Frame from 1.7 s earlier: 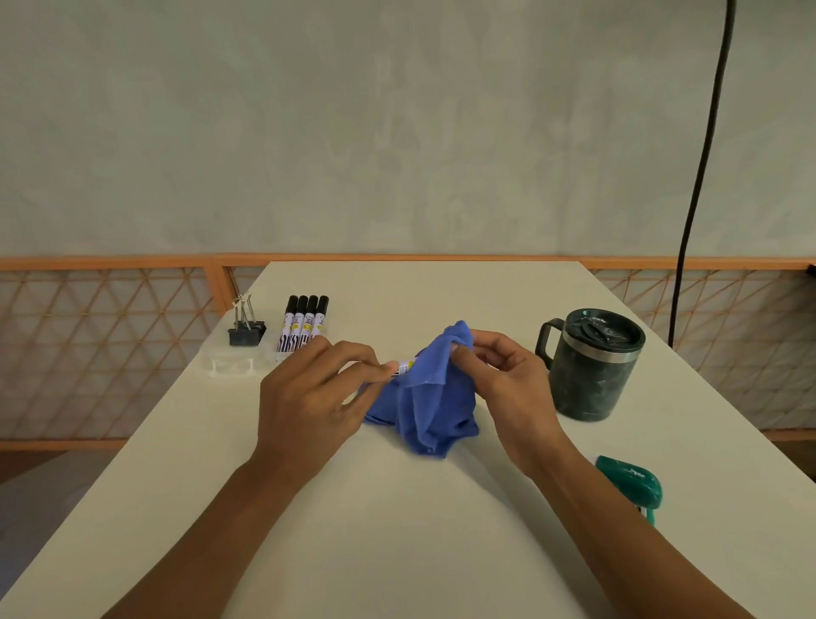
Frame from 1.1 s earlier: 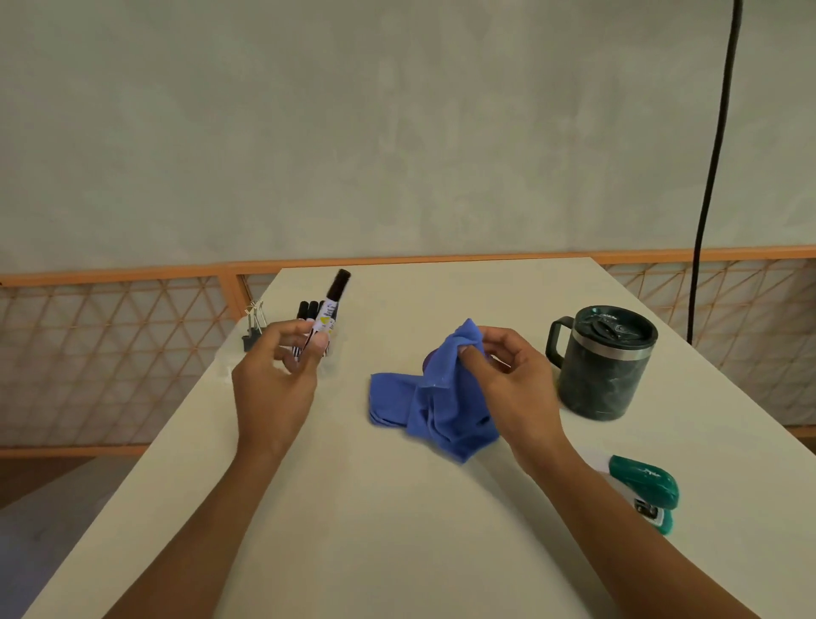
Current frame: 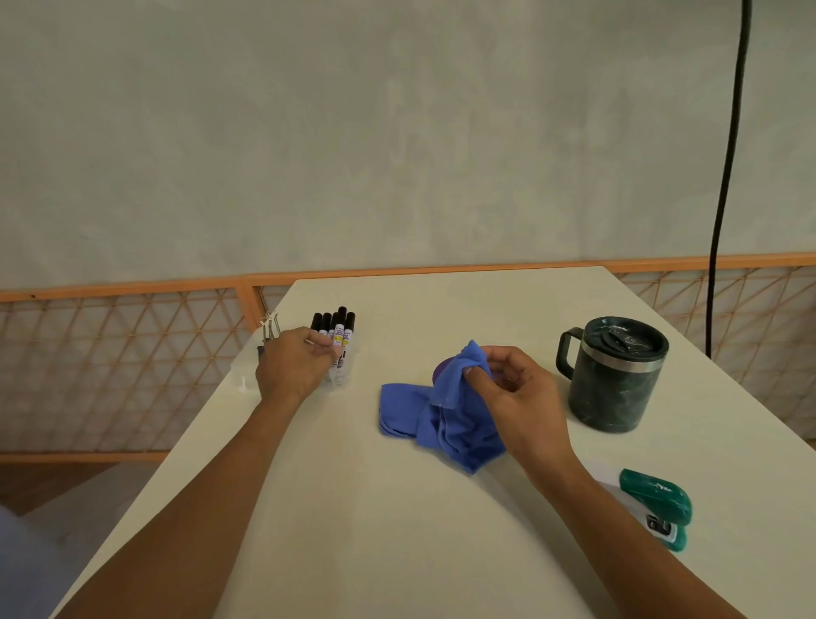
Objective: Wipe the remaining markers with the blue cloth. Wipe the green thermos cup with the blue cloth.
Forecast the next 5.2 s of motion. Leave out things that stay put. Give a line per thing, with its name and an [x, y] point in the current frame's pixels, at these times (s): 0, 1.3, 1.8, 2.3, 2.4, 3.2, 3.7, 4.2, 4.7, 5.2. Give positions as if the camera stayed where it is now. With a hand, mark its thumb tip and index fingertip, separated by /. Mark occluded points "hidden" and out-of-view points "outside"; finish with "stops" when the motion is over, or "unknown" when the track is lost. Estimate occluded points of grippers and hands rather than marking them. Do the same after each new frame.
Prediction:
black-capped marker: [338, 334] [315, 332] [318, 336] stops
blue cloth: [450, 412] [448, 413] [449, 413] [448, 413] [449, 411] [454, 405] [451, 408] [435, 419] [425, 402] [436, 407]
green thermos cup: [616, 374] [616, 374] [616, 374] [616, 374] [616, 374] [616, 374] [616, 374] [616, 374] [616, 374] [597, 361]
left hand: [340, 344]/[330, 345] [325, 343]/[330, 340] [316, 349]/[317, 337] [316, 346]/[318, 339] [318, 347]/[319, 338] [325, 377]/[304, 362] [335, 376]/[320, 365] [422, 405]/[421, 397] [388, 386]/[383, 387] [406, 395]/[403, 392]
right hand: [472, 365]/[474, 356] [472, 365]/[475, 356] [474, 365]/[477, 355] [475, 362]/[479, 353] [481, 359]/[486, 347] [495, 350]/[499, 337] [490, 350]/[490, 337] [451, 379]/[439, 358] [546, 313]/[575, 275] [555, 342]/[619, 293]

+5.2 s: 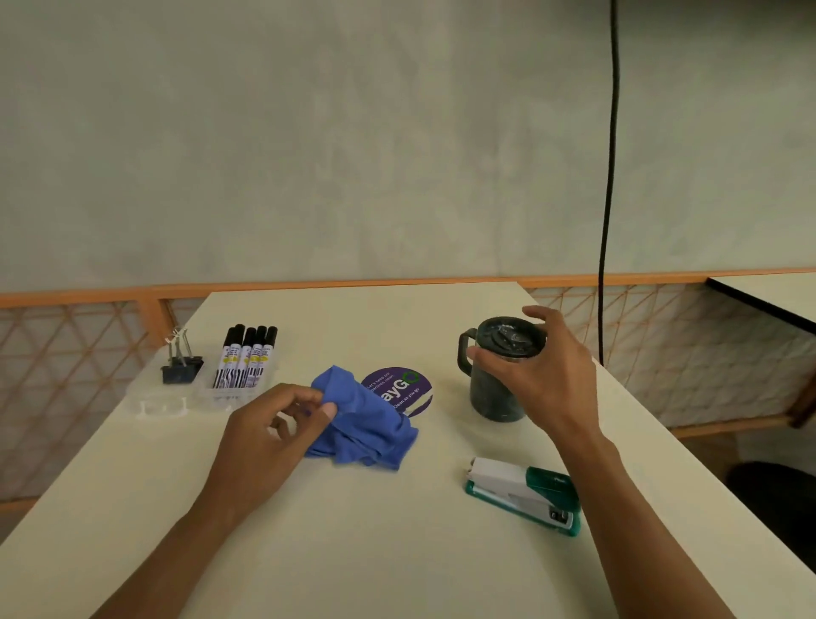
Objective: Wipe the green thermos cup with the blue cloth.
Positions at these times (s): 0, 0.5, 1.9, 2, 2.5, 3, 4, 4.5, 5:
blue cloth: [358, 421] [342, 439] [342, 439] [332, 432] [316, 425] [364, 413] [370, 425] [366, 430] [361, 441]
green thermos cup: [505, 369] [377, 385] [263, 366] [260, 365] [249, 368] [275, 380] [270, 378] [279, 381] [302, 392]
left hand: [329, 410]/[326, 407] [291, 381]/[310, 411] [195, 352]/[220, 381] [193, 350]/[222, 376] [186, 346]/[213, 381] [213, 344]/[251, 375] [207, 345]/[228, 387] [218, 346]/[239, 387] [244, 347]/[260, 390]
right hand: [470, 352]/[524, 306] [380, 366]/[429, 311] [347, 467]/[357, 413] [345, 455]/[358, 415] [352, 415]/[369, 434] [428, 348]/[417, 357] [412, 356]/[400, 342] [383, 371]/[392, 377] [383, 368]/[380, 347]

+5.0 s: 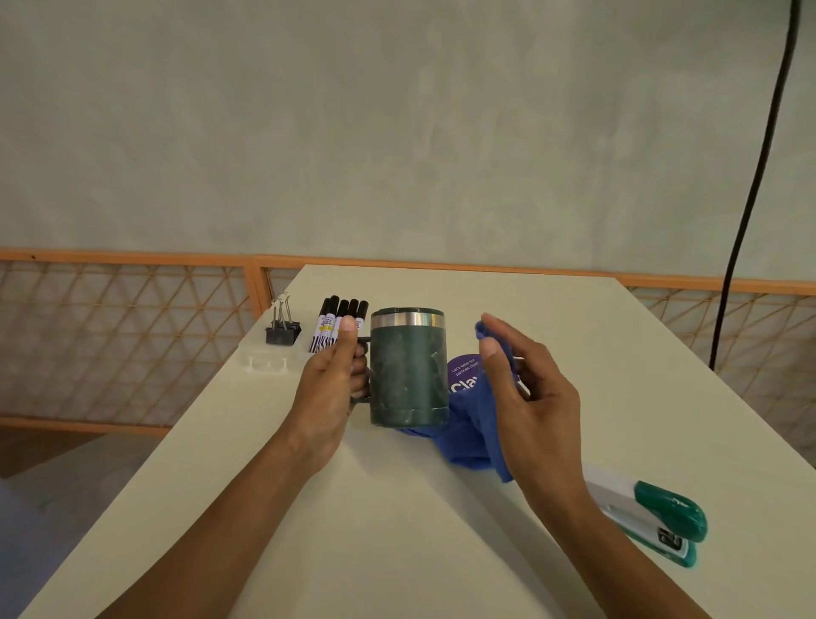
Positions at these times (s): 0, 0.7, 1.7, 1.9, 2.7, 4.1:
blue cloth: [474, 424] [453, 424] [452, 417] [430, 434] [430, 440] [434, 430]
green thermos cup: [408, 366] [406, 374] [404, 383] [380, 365] [377, 366] [367, 352]
left hand: [350, 317]/[362, 360] [353, 322]/[394, 359] [363, 331]/[371, 361] [336, 328]/[350, 355] [336, 329]/[348, 358] [317, 321]/[326, 347]
right hand: [489, 352]/[486, 330] [456, 378]/[446, 325] [427, 377]/[430, 365] [433, 420]/[394, 379] [427, 421]/[389, 382] [448, 412]/[421, 375]

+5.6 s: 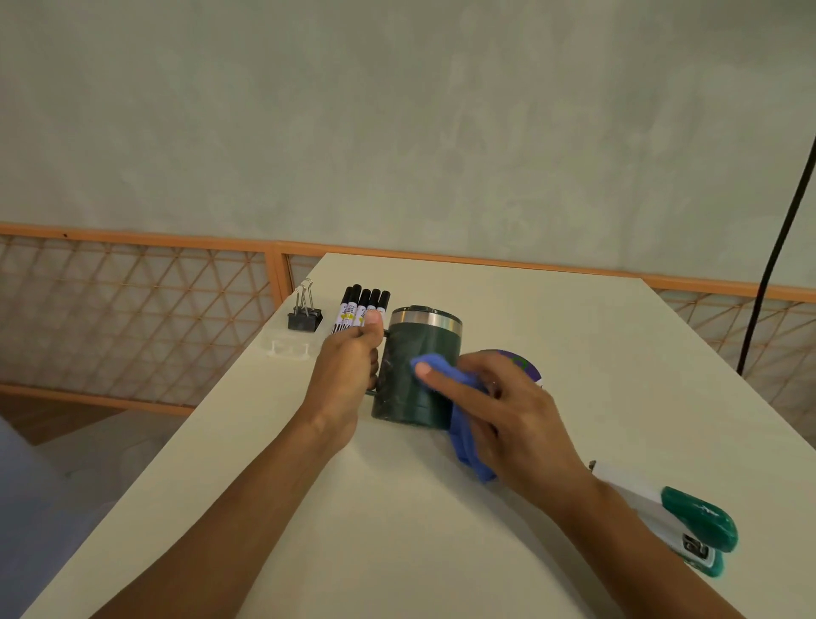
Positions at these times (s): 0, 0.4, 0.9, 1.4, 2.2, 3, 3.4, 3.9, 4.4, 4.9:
blue cloth: [462, 422] [474, 426] [477, 426] [476, 432] [483, 425] [469, 428] [476, 427] [467, 430] [461, 429] [456, 422]
green thermos cup: [417, 366] [430, 370] [441, 362] [437, 363] [439, 366] [436, 362] [429, 356] stops
left hand: [376, 304]/[388, 342] [391, 310]/[389, 347] [399, 317]/[402, 341] [410, 326]/[419, 350] [413, 329]/[419, 360] [406, 324]/[415, 355] [391, 319]/[412, 340] [385, 317]/[408, 336] [384, 317]/[409, 337] [384, 317]/[404, 344]
right hand: [470, 395]/[434, 363] [480, 374]/[456, 336] [488, 386]/[458, 354] [492, 402]/[453, 379] [495, 367]/[463, 338] [481, 402]/[441, 376] [494, 394]/[460, 364] [482, 398]/[452, 378] [481, 398]/[441, 379] [470, 399]/[440, 377]

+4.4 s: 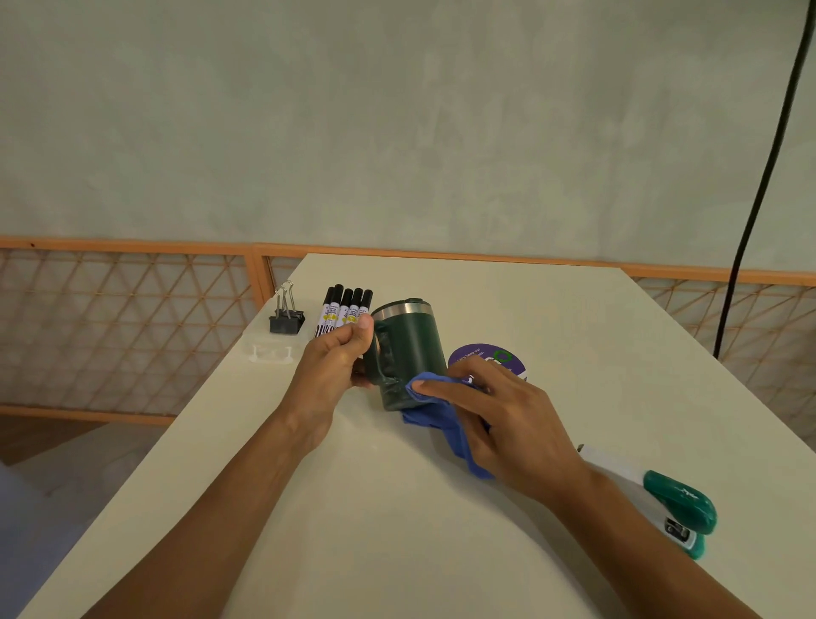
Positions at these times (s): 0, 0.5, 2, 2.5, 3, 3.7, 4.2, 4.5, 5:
blue cloth: [446, 425] [442, 419] [446, 420] [438, 418] [444, 420] [437, 420] [463, 418] [464, 418] [448, 411]
green thermos cup: [409, 354] [408, 353] [411, 354] [415, 354] [410, 354] [409, 357] [419, 350] [417, 350] [392, 338]
left hand: [366, 317]/[392, 335] [365, 317]/[386, 343] [374, 315]/[393, 327] [376, 318]/[399, 343] [372, 320]/[395, 328] [378, 310]/[408, 330] [371, 306]/[377, 352] [367, 312]/[392, 344] [348, 313]/[372, 327]
right hand: [465, 393]/[425, 377] [455, 395]/[423, 375] [457, 386]/[430, 359] [449, 371]/[425, 348] [446, 351]/[423, 327] [439, 345]/[423, 313] [472, 330]/[466, 299] [474, 327]/[465, 301] [458, 368]/[438, 340]

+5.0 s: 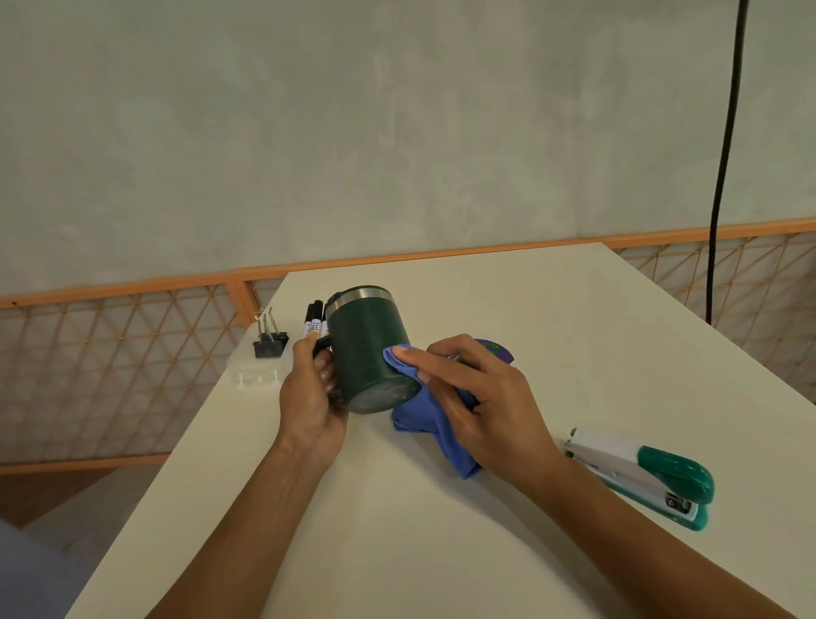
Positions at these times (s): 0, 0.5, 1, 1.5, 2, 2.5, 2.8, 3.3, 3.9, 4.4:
blue cloth: [431, 416] [431, 412] [429, 413] [433, 416] [424, 425] [458, 423] [459, 427] [460, 430] [462, 434] [473, 437]
green thermos cup: [370, 348] [364, 346] [358, 339] [379, 348] [395, 357] [414, 367] [414, 364] [409, 362] [415, 369] [423, 369]
left hand: [322, 330]/[348, 340] [320, 333]/[337, 355] [314, 333]/[334, 350] [320, 323]/[353, 330] [342, 318]/[378, 352] [384, 344]/[397, 371] [395, 343]/[399, 363] [389, 337]/[380, 317] [395, 339]/[384, 319] [408, 337]/[392, 317]
right hand: [436, 370]/[412, 345] [440, 369]/[423, 347] [439, 374]/[424, 358] [437, 371]/[419, 342] [421, 383]/[405, 357] [447, 358]/[436, 328] [448, 362]/[438, 341] [451, 371]/[440, 356] [447, 366]/[428, 361] [451, 383]/[438, 391]

